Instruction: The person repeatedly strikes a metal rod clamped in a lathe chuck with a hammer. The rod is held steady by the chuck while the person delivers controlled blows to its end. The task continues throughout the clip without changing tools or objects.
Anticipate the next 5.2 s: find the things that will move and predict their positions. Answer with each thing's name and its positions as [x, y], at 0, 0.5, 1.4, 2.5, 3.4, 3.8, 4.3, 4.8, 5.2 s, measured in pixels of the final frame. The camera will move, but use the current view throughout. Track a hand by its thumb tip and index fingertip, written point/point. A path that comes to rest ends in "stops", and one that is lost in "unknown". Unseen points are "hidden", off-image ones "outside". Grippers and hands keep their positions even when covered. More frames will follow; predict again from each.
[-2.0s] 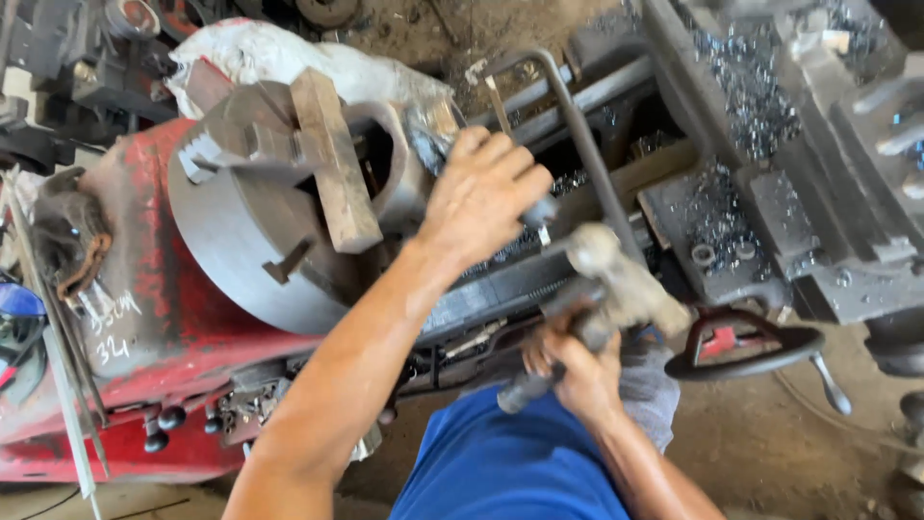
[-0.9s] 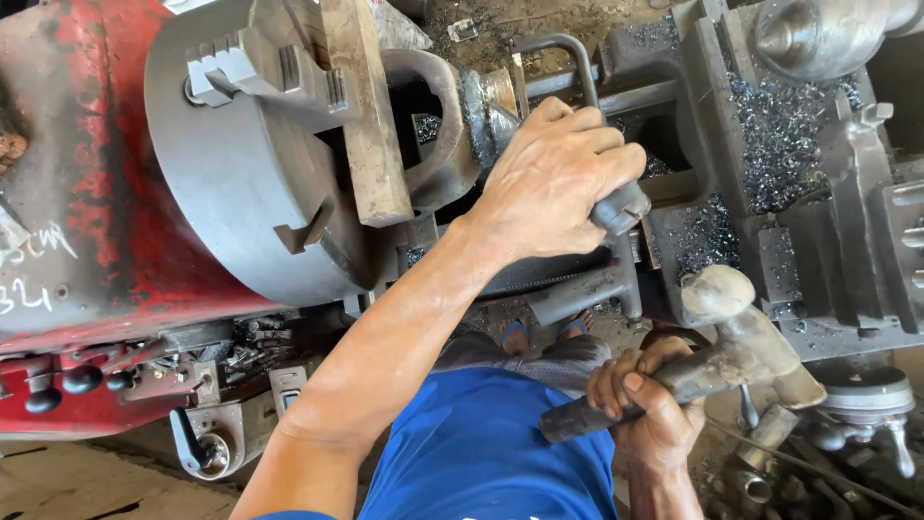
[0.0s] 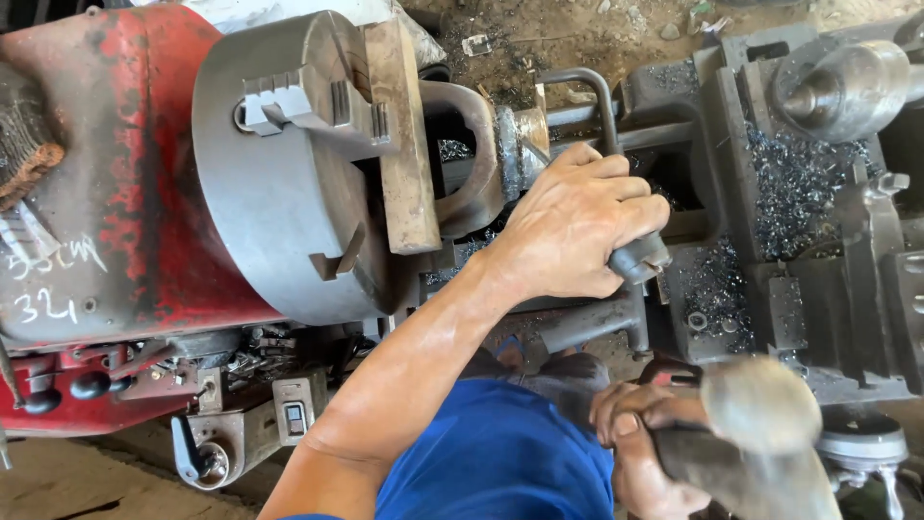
ball-peen hammer: [729, 462] [731, 435] [673, 368] [723, 451] [672, 404] [666, 378] [655, 356] [710, 405] [705, 439]
chisel with thick dark handle: [599, 221] [600, 210] [579, 214] [601, 235] [592, 242] [589, 234] [585, 220] [589, 230] [572, 242]
left hand: [615, 257]/[636, 233] [611, 249]/[632, 242] [582, 251]/[594, 251] [604, 266]/[636, 247] [592, 274]/[619, 253] [592, 262]/[612, 254] [585, 249]/[608, 246] [597, 260]/[618, 249] [563, 265]/[601, 259]
right hand: [621, 408]/[635, 420] [632, 421]/[657, 421] [599, 382]/[628, 382] [631, 426]/[653, 429] [597, 387]/[613, 386] [605, 387]/[620, 383] [592, 374]/[607, 378] [634, 406]/[648, 402] [608, 411]/[633, 411]

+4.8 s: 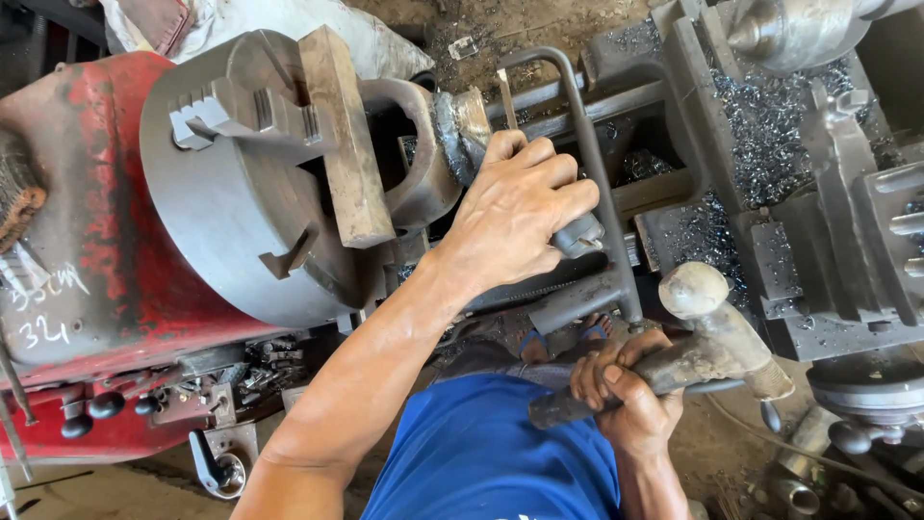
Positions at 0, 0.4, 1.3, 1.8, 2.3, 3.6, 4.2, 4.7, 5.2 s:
ball-peen hammer: [686, 361] [678, 396] [620, 365] [648, 389] [678, 409] [609, 332] [644, 367] [616, 343] [612, 332]
chisel with thick dark handle: [540, 201] [523, 214] [522, 216] [536, 230] [556, 218] [525, 201] [550, 224] stops
left hand: [556, 229]/[568, 214] [521, 239]/[550, 226] [537, 243]/[559, 229] [545, 254]/[566, 247] [564, 236]/[586, 237] [555, 243]/[570, 227] [549, 244]/[575, 245] [570, 249]/[576, 239] [580, 237]/[580, 237]
right hand: [608, 372]/[625, 367] [580, 379]/[604, 376] [549, 345]/[569, 350] [570, 370]/[592, 371] [596, 385]/[618, 386] [549, 344]/[562, 347] [574, 365]/[597, 364] [560, 343]/[577, 344] [556, 333]/[571, 338]

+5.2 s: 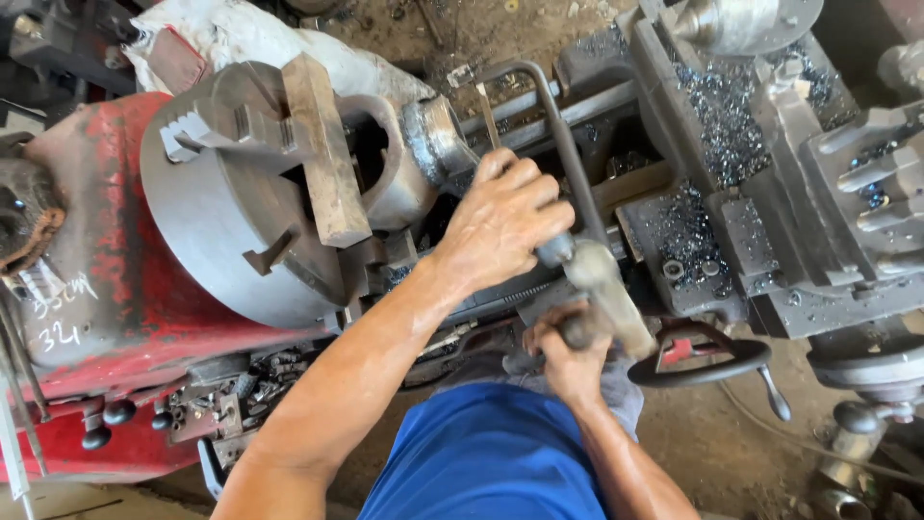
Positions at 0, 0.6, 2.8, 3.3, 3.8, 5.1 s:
ball-peen hammer: [595, 315] [610, 341] [668, 309] [640, 296] [641, 296] [678, 261]
chisel with thick dark handle: [520, 214] [517, 216] hidden hidden [482, 39] [526, 166]
right hand: [541, 319]/[555, 323] [542, 338]/[561, 338] [599, 323]/[617, 318] [581, 326]/[597, 323] [589, 324]/[605, 315] [623, 289]/[635, 284]

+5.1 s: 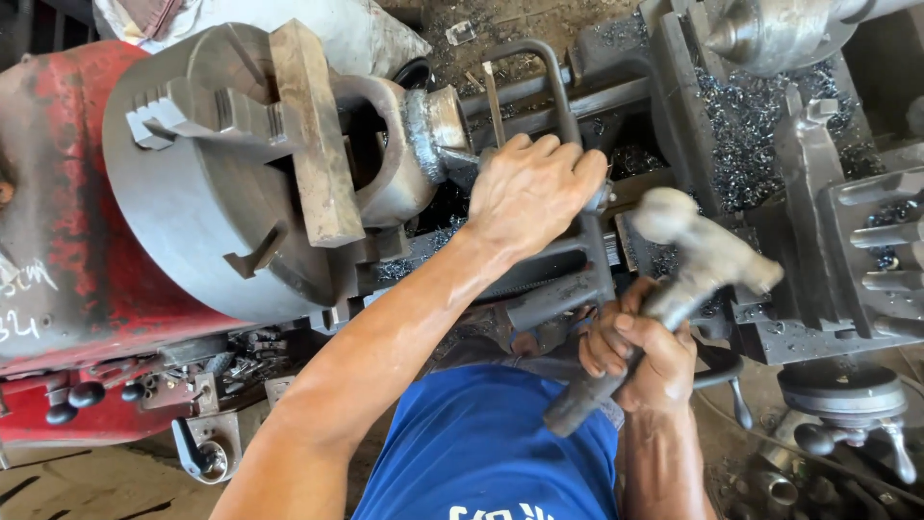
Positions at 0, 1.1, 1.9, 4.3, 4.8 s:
ball-peen hammer: [679, 296] [640, 280] [675, 301] [670, 364] [650, 350]
chisel with thick dark handle: [534, 178] [529, 178] [526, 178] hidden [121, 240]
right hand: [620, 317]/[633, 313] [597, 314]/[609, 312] [608, 315]/[620, 321] [613, 393]/[627, 385] [599, 374]/[612, 366]

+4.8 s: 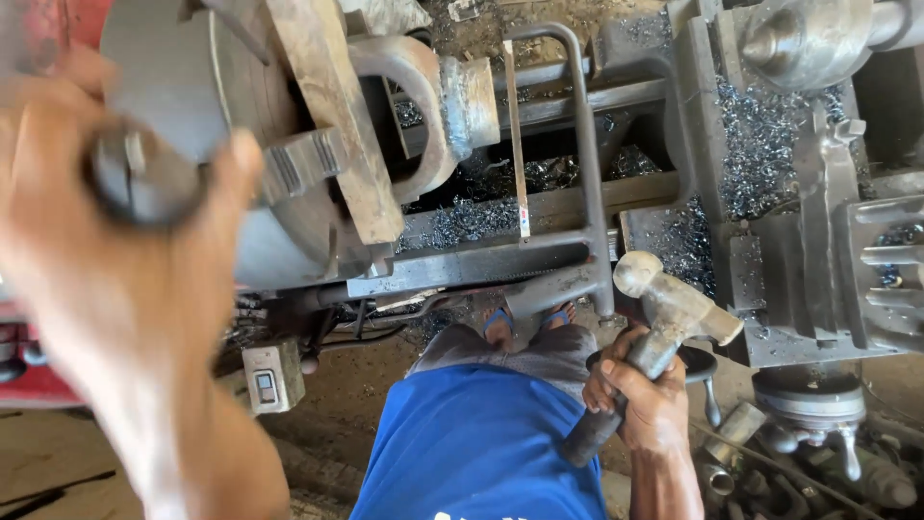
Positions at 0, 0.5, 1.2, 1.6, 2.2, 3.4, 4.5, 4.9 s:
ball-peen hammer: [655, 347] [649, 364] [667, 375] [658, 365] [626, 377] [620, 388] [643, 371] [639, 367]
chisel with thick dark handle: [144, 176] [435, 56] [563, 174] [560, 172] [536, 196] [538, 188] stops
left hand: [230, 142]/[142, 150] outside [608, 222]/[615, 189] [577, 218]/[603, 176] [551, 230]/[565, 224] [559, 233]/[579, 216] [546, 224]/[575, 210] [538, 219]/[561, 211]
right hand: [603, 367]/[617, 359] [596, 375]/[611, 378] [616, 385]/[626, 386] [604, 372]/[618, 371] [544, 361]/[560, 361] [546, 366]/[563, 368] [562, 361]/[582, 360] [558, 358]/[579, 356]

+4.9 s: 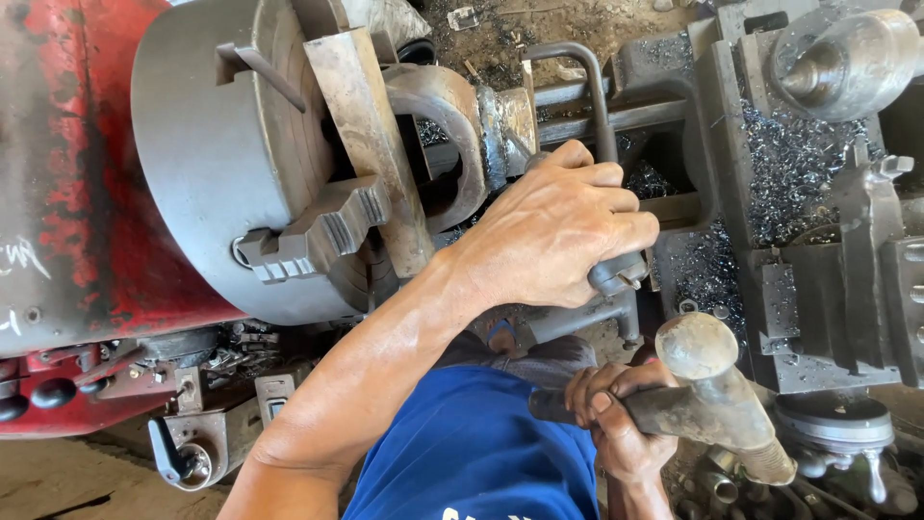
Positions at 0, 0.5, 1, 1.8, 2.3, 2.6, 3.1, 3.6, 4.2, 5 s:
ball-peen hammer: [686, 410] [668, 405] [650, 395] [699, 437] [702, 430] [666, 400] [718, 429] [728, 436] [693, 392] [667, 391]
chisel with thick dark handle: [580, 228] [573, 221] [570, 232] [606, 228] [605, 217] [581, 199] [606, 233] [596, 218] [583, 225] [132, 20]
left hand: [576, 256]/[606, 253] [595, 267]/[590, 257] [587, 280]/[587, 262] [621, 273]/[658, 242] [610, 264]/[647, 241] [616, 243]/[621, 231] [626, 275]/[651, 263] [602, 240]/[650, 232] [594, 256]/[627, 245] [240, 32]/[135, 28]
right hand: [598, 399]/[620, 397] [581, 396]/[609, 399] [579, 386]/[593, 396] [612, 408]/[635, 414] [608, 399]/[634, 402] [586, 384]/[613, 387] [625, 412]/[650, 412] [636, 415]/[661, 417] [605, 380]/[629, 380] [606, 399]/[624, 399]

